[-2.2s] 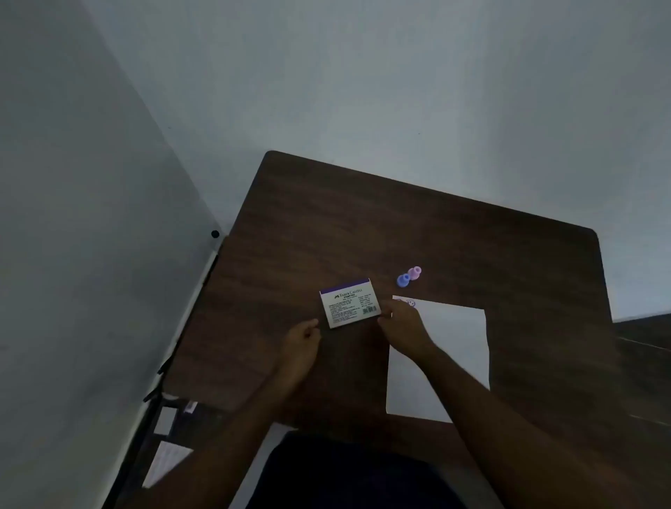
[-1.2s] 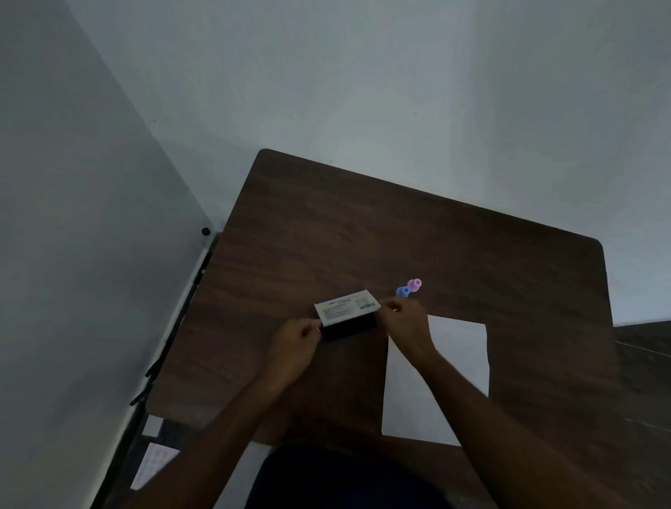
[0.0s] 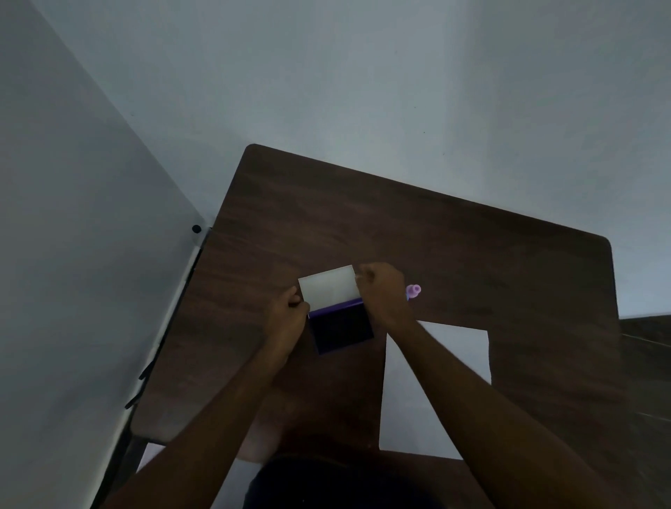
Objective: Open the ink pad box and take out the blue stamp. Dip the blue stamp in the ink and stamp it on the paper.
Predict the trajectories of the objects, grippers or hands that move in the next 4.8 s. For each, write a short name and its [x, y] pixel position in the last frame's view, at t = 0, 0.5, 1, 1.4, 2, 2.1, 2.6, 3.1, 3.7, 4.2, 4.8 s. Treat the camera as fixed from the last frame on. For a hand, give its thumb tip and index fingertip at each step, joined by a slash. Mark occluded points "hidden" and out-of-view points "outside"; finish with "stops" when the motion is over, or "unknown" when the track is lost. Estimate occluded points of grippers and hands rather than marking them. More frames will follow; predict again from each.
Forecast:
blue stamp: hidden hidden [389, 296] [362, 336] [353, 338] [350, 338] [351, 333] [354, 329] [365, 315] [385, 307] [407, 316]
blue stamp cap: hidden hidden hidden [350, 338] [341, 340] [338, 339] [282, 345] [277, 339] hidden hidden hidden
left hand: [304, 304]/[296, 287] [311, 324]/[310, 301] [325, 329]/[333, 313] [350, 339]/[352, 333] [341, 342]/[343, 336] [339, 341]/[339, 338] [287, 352]/[281, 336] [282, 347]/[275, 333] [338, 330]/[336, 303] [381, 337]/[364, 295] [418, 342]/[395, 293]
right hand: [362, 277]/[362, 277] [390, 304]/[395, 306] [384, 296]/[389, 308] [363, 342]/[365, 332] [351, 343]/[351, 332] [349, 344]/[350, 333] [354, 339]/[350, 326] [357, 334]/[349, 321] [372, 320]/[350, 312] [390, 319]/[375, 294] [409, 322]/[382, 297]

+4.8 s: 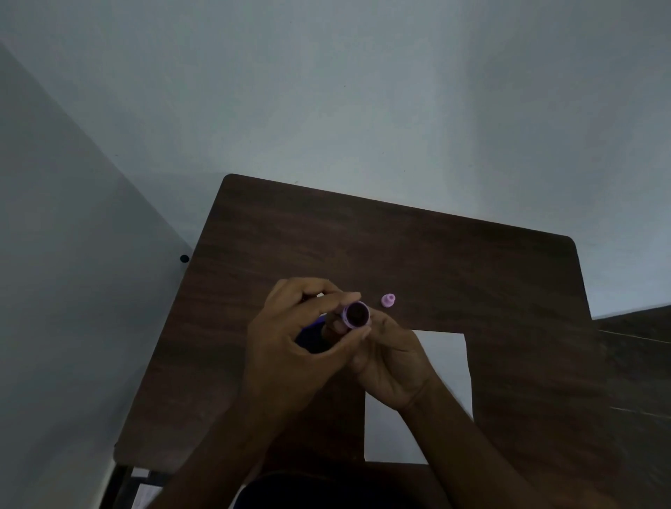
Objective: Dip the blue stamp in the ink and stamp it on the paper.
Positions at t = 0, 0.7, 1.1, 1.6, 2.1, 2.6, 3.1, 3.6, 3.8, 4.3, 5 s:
blue stamp: [356, 315] [338, 323] [315, 337] hidden hidden hidden hidden hidden hidden [345, 328] [405, 341]
left hand: [365, 337]/[343, 295] [298, 336]/[291, 323] [316, 361]/[286, 324] [316, 358]/[294, 321] [315, 358]/[293, 321] [316, 359]/[293, 322] [314, 358]/[293, 321] [315, 361]/[296, 321] [317, 359]/[297, 321] [340, 349]/[327, 317] [406, 359]/[389, 325]
right hand: [357, 320]/[335, 300] [343, 324]/[333, 317] [322, 361]/[318, 337] [313, 359]/[311, 335] [313, 361]/[310, 336] [314, 362]/[310, 336] [314, 365]/[310, 340] [313, 360]/[311, 338] [314, 362]/[312, 338] [353, 328]/[341, 325] [406, 341]/[383, 324]

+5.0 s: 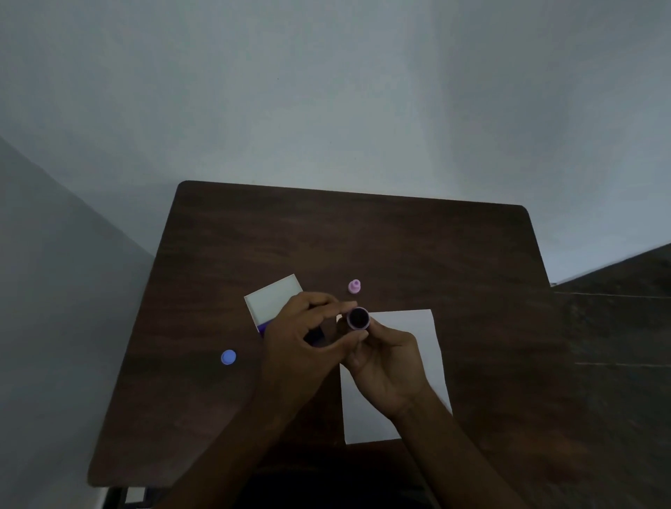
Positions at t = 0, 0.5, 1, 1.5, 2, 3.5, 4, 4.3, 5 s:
blue stamp: [358, 319] [359, 329] [389, 312] [376, 318] [372, 320] hidden hidden hidden [390, 344]
left hand: [357, 335]/[341, 306] [352, 349]/[332, 314] [374, 336]/[363, 307] [367, 357]/[350, 317] [366, 354]/[353, 315] [365, 348]/[356, 316] [365, 348]/[355, 315] [363, 349]/[352, 318] [365, 356]/[352, 313]
right hand: [358, 319]/[337, 306] [370, 323]/[352, 315] [385, 312]/[387, 311] [365, 324]/[378, 320] [363, 327]/[374, 320] [357, 334]/[360, 316] [356, 335]/[360, 315] [356, 337]/[361, 316] [382, 344]/[389, 345]

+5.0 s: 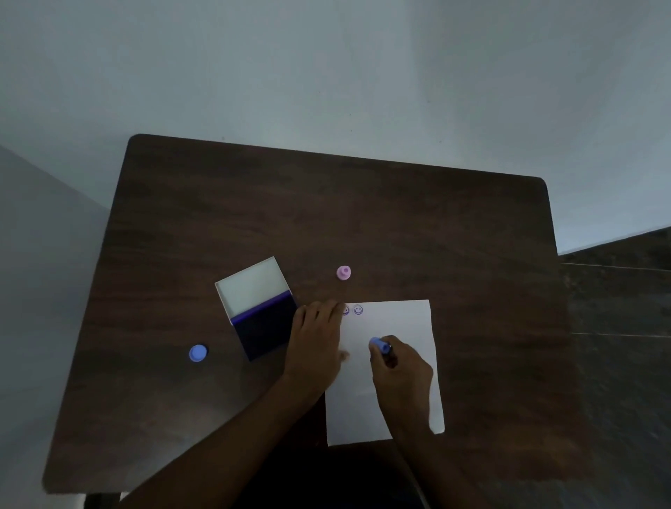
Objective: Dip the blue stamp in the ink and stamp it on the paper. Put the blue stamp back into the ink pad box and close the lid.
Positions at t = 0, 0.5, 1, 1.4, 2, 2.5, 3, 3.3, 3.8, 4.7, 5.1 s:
blue stamp: [381, 345] [361, 332] [277, 333] [244, 338] [239, 341] [228, 344] [222, 350] [217, 357] [224, 352] [294, 289] [313, 273]
blue stamp cap: [198, 353] [198, 353] [198, 353] [198, 353] [197, 352] [190, 354] [161, 364] [198, 357] [221, 348] hidden hidden
left hand: [352, 353]/[340, 305] [333, 355]/[320, 316] [238, 343]/[239, 331] [187, 357]/[178, 339] [204, 360]/[194, 342] [198, 367]/[181, 345] [167, 370]/[142, 333] [206, 373]/[179, 340] [220, 366]/[206, 342] [268, 330]/[259, 303] [291, 296]/[282, 277]
right hand: [372, 346]/[379, 345] [358, 331]/[365, 329] [279, 340]/[278, 327] [252, 338]/[239, 334] [246, 340]/[236, 337] [237, 345]/[225, 342] [233, 349]/[217, 347] [225, 355]/[211, 358] [234, 352]/[223, 351] [289, 288]/[295, 294] [305, 273]/[315, 277]

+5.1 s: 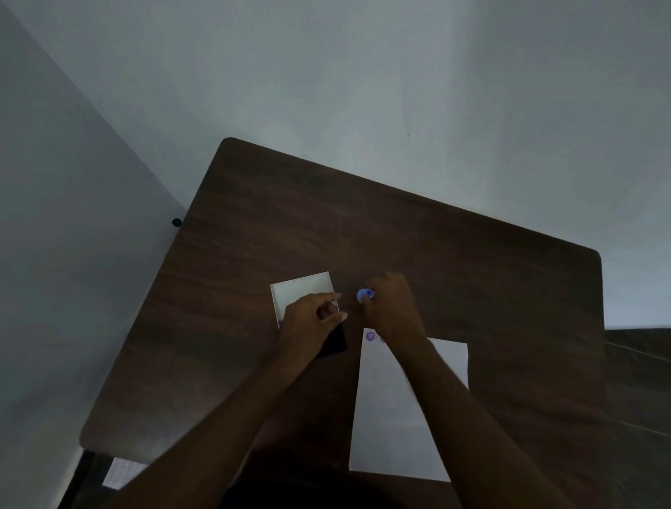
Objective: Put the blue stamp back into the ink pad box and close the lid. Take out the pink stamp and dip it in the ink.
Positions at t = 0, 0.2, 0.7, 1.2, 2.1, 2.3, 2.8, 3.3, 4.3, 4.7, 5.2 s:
pink stamp: [392, 301] [392, 301] [392, 301] [391, 300] [375, 309] [379, 310] [372, 308] [323, 335] [298, 336] [364, 319] [444, 320]
pink stamp cap: hidden hidden hidden hidden [368, 306] [374, 307] [367, 307] [270, 341] [234, 371] stops
left hand: [344, 312]/[337, 293] [348, 306]/[342, 286] [351, 309]/[346, 289] [340, 312]/[338, 294] [373, 312]/[370, 294] [377, 312]/[370, 296] [371, 315]/[364, 298] [274, 345]/[273, 330] [249, 380]/[234, 355] [361, 352]/[341, 303] [424, 342]/[411, 296]
right hand: [358, 293]/[366, 299] [360, 294]/[369, 299] [388, 297]/[401, 280] [388, 297]/[389, 305] [381, 310]/[378, 305] [385, 311]/[382, 308] [379, 313]/[373, 310] [328, 339]/[323, 328] [307, 343]/[293, 331] [367, 332]/[347, 310] [447, 331]/[427, 301]

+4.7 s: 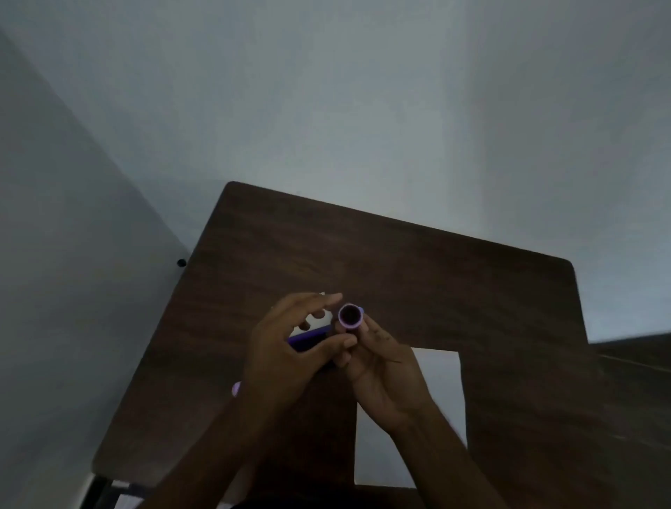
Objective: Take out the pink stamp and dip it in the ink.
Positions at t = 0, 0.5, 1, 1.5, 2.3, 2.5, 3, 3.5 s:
pink stamp: [351, 316] [420, 312] [425, 310] [423, 306] [423, 303] [423, 303] [420, 303] [357, 314]
left hand: [350, 341]/[331, 304] [404, 332]/[390, 295] [415, 330]/[399, 291] [409, 325]/[396, 286] [414, 323]/[399, 285] [408, 323]/[395, 282] [412, 326]/[397, 287] [354, 333]/[335, 303]
right hand: [355, 326]/[337, 311] [421, 318]/[403, 297] [420, 317]/[401, 295] [417, 314]/[397, 294] [412, 307]/[394, 288] [415, 306]/[395, 288] [417, 308]/[395, 288] [369, 317]/[351, 309]

